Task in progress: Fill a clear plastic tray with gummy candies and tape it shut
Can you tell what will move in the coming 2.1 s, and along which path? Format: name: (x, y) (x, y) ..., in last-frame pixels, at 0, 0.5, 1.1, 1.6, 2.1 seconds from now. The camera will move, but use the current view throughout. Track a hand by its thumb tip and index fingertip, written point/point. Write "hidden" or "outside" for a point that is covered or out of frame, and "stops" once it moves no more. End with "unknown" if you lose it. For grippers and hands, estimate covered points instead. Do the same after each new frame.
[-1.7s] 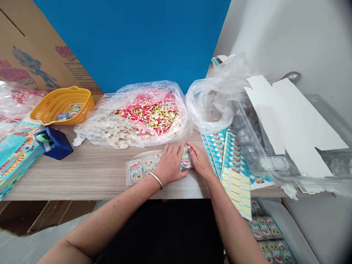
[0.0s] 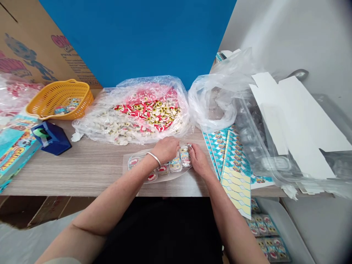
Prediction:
left hand: (178, 147)/(177, 148) (177, 148)/(177, 146) (179, 144)/(178, 147) (185, 154)/(185, 146) (188, 168)/(186, 145)

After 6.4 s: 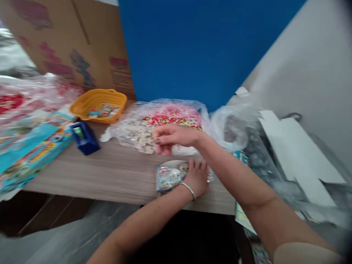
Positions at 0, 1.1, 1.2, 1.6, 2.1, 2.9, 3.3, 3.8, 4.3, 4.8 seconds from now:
clear plastic tray of gummy candies: (183, 175) (190, 174) (190, 174) (190, 175) (190, 174) (189, 176) (186, 174) stops
piece of clear tape: (156, 142) (219, 167) (219, 167) (218, 167) (215, 167) hidden hidden hidden hidden hidden
left hand: (217, 175)/(207, 161) (210, 184)/(219, 166) (210, 184)/(219, 166) (210, 185)/(218, 168) (210, 184)/(218, 169) (210, 184)/(214, 166) (200, 189)/(209, 171) (190, 190)/(201, 178) stops
right hand: (154, 146)/(159, 146) (223, 172)/(223, 172) (223, 172)/(223, 172) (221, 172)/(222, 172) (216, 173)/(218, 173) (216, 186)/(215, 161) (209, 182)/(209, 164) (208, 182)/(209, 166) (200, 187)/(202, 174) (205, 188)/(201, 178)

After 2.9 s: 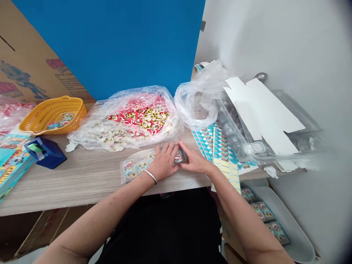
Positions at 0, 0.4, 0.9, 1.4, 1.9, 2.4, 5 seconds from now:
left hand: (178, 165)/(179, 146) (167, 171)/(173, 152) (157, 174)/(166, 161) stops
right hand: (183, 165)/(178, 141) (179, 163)/(174, 146) (178, 163)/(175, 148) (169, 169)/(168, 157) (174, 169)/(168, 161) (172, 170)/(166, 163) (36, 165)/(44, 165)

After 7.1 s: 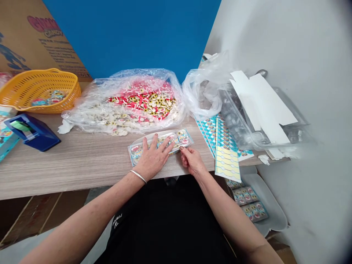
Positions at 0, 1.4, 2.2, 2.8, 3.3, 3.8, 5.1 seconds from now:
clear plastic tray of gummy candies: (160, 146) (158, 146) (182, 139) (183, 139) (182, 139) (184, 140) hidden
left hand: (168, 155)/(175, 144) (149, 162)/(156, 144) (177, 159)/(180, 141) (178, 165)/(179, 144) (179, 163)/(179, 145) (179, 161)/(180, 145) unknown
right hand: (180, 147)/(184, 154) (176, 152)/(170, 133) (191, 144)/(186, 129) (186, 154)/(178, 138) (185, 154)/(178, 138) (185, 154)/(177, 137) (20, 141)/(37, 142)

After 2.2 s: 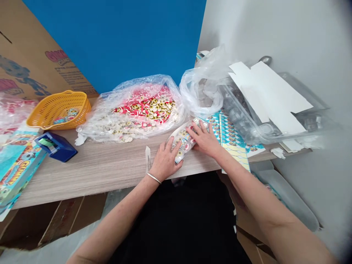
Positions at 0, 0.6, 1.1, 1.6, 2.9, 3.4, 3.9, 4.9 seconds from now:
clear plastic tray of gummy candies: (184, 139) (184, 140) (183, 140) (185, 140) hidden hidden (174, 141) (186, 138)
piece of clear tape: hidden hidden hidden hidden hidden (65, 157) (61, 158) (186, 155)
right hand: (193, 144)/(186, 129) (189, 154)/(179, 138) (188, 154)/(179, 139) (188, 154)/(178, 138) (46, 154)/(58, 154) (66, 158)/(70, 160) (71, 156)/(73, 156) (186, 154)/(190, 158)

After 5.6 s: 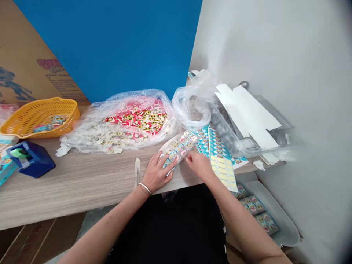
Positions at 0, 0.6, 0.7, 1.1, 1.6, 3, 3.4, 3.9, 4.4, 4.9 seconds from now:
clear plastic tray of gummy candies: (176, 150) (175, 151) (175, 151) (163, 179) (146, 156) (145, 156) (146, 157) (145, 156) (157, 157) (159, 157)
left hand: (170, 171)/(178, 161) (158, 163)/(170, 158) (157, 161)/(168, 156) (158, 160)/(162, 157) (164, 171)/(171, 154) (164, 170)/(172, 155) (163, 168)/(172, 156) (165, 167)/(173, 153) (179, 161)/(183, 148) (179, 163)/(183, 147)
right hand: (185, 155)/(187, 157) (191, 142)/(193, 145) (191, 143)/(194, 147) (170, 182)/(175, 195) (133, 184)/(132, 182) (173, 168)/(169, 158) (174, 169)/(169, 160) (175, 171)/(179, 161) (187, 162)/(188, 160) (191, 163)/(190, 159)

